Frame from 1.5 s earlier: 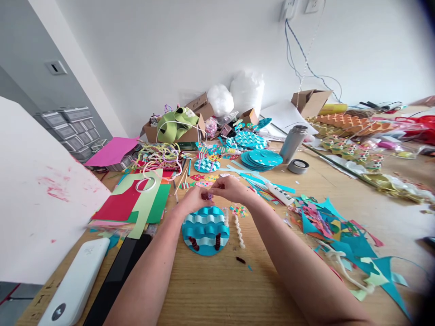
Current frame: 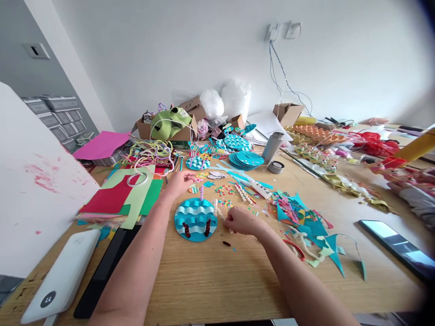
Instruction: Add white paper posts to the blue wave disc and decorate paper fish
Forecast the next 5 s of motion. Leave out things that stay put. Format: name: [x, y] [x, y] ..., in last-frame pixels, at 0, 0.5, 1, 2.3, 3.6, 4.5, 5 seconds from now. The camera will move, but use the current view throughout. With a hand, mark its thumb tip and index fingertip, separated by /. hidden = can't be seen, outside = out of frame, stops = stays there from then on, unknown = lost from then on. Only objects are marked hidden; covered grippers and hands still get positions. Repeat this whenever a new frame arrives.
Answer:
white twisted paper post: [225, 217] [220, 170] [203, 167] [204, 178] [196, 183] [196, 194] [197, 196]
left hand: [193, 182]/[197, 176] [207, 171]/[204, 169] [206, 168]/[202, 173] [208, 179]/[206, 174] [201, 199]/[198, 189] [202, 207]/[197, 206] [200, 205]/[198, 206]
right hand: [230, 224]/[234, 231] [223, 178]/[225, 185] [202, 172]/[206, 176] [204, 188]/[208, 191] [197, 193]/[197, 196] [199, 202]/[199, 200] [201, 197]/[200, 192]

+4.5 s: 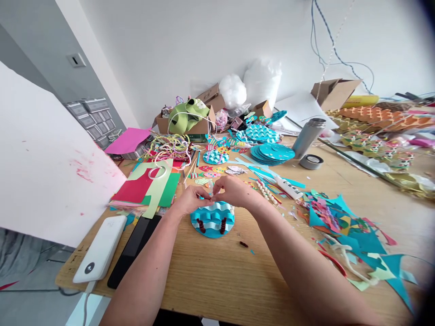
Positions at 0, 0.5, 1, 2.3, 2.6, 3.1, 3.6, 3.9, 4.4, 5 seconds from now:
white twisted paper post: [211, 190] [212, 192] [211, 193] [213, 201] [213, 203] stops
left hand: [216, 204]/[212, 203] [215, 202]/[214, 202] [213, 205]/[212, 203] [213, 210]/[211, 208] [212, 209]/[211, 208] stops

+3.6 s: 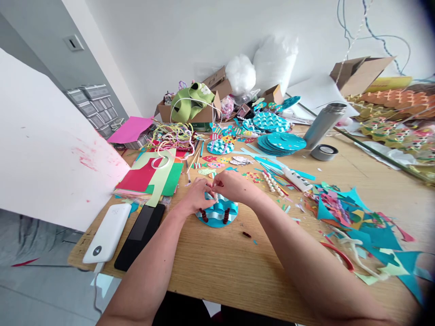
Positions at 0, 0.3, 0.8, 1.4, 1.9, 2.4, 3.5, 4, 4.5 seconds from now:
right hand: [215, 188]/[215, 192] [217, 187]/[216, 190] [215, 186]/[216, 191] [210, 187]/[217, 192] [215, 186]/[216, 191] [216, 187]/[216, 191] [213, 183]/[220, 182] [219, 198]/[218, 192] [210, 192]/[216, 193]

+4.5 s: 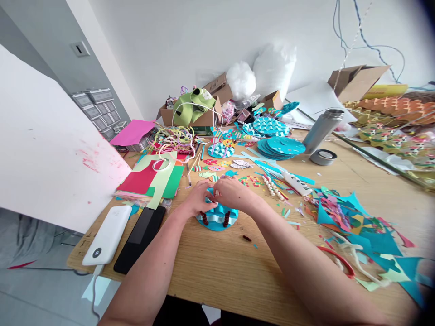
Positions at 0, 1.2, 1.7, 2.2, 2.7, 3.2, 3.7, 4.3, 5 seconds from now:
left hand: [214, 205]/[219, 190] [214, 205]/[214, 203] [213, 204]/[214, 203] [215, 205]/[216, 202] [212, 207]/[214, 206] [214, 207]/[214, 201] stops
right hand: [211, 195]/[217, 196] [211, 195]/[216, 192] [212, 194]/[215, 193] [215, 197]/[218, 196] [226, 188]/[223, 185] [219, 193]/[216, 196] [221, 190]/[216, 194] [222, 190]/[217, 195] [214, 191]/[216, 196]

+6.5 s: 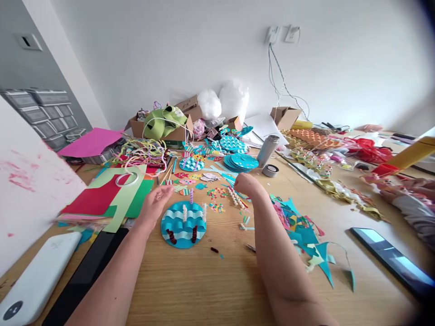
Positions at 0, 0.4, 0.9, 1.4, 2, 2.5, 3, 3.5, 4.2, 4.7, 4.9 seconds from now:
white twisted paper post: hidden hidden [217, 165] [180, 181] [178, 184] [181, 189] [180, 190] [167, 188] [161, 194] [157, 200] [158, 202]
left hand: [175, 189]/[174, 189] [163, 184]/[162, 185] [161, 184]/[161, 184] [177, 192]/[177, 184] [180, 196]/[177, 190] [183, 200]/[181, 198] [184, 202]/[181, 203] [175, 194]/[174, 196] [169, 202]/[165, 204] [165, 214]/[161, 217] [164, 215]/[162, 217]
right hand: [238, 188]/[236, 188] [236, 201]/[234, 198] [217, 174]/[218, 180] [177, 186]/[180, 193] [179, 182]/[180, 185] [179, 184]/[183, 190] [178, 189]/[179, 193] [185, 178]/[185, 179] [190, 179]/[190, 183] stops

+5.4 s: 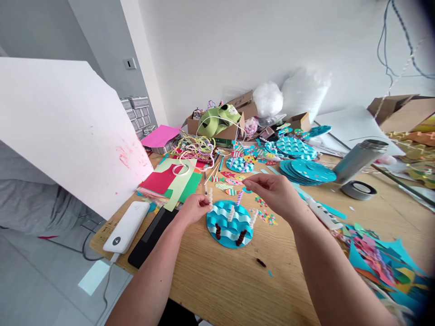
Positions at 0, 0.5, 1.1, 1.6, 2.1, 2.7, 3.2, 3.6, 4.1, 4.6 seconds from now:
white twisted paper post: [211, 197] [208, 198] [209, 204] [209, 204] [210, 205] [210, 206] [210, 206] [205, 206] hidden hidden
left hand: [212, 208]/[211, 210] [211, 209]/[210, 211] [210, 213]/[210, 215] [210, 214]/[210, 215] stops
right hand: [243, 182]/[242, 188] [242, 184]/[241, 190] [238, 186]/[240, 193] [238, 185]/[240, 193] [237, 186]/[238, 191] [237, 187]/[239, 194] [226, 196]/[224, 197] [207, 208]/[206, 207] [208, 210]/[210, 211] [207, 211]/[210, 212]

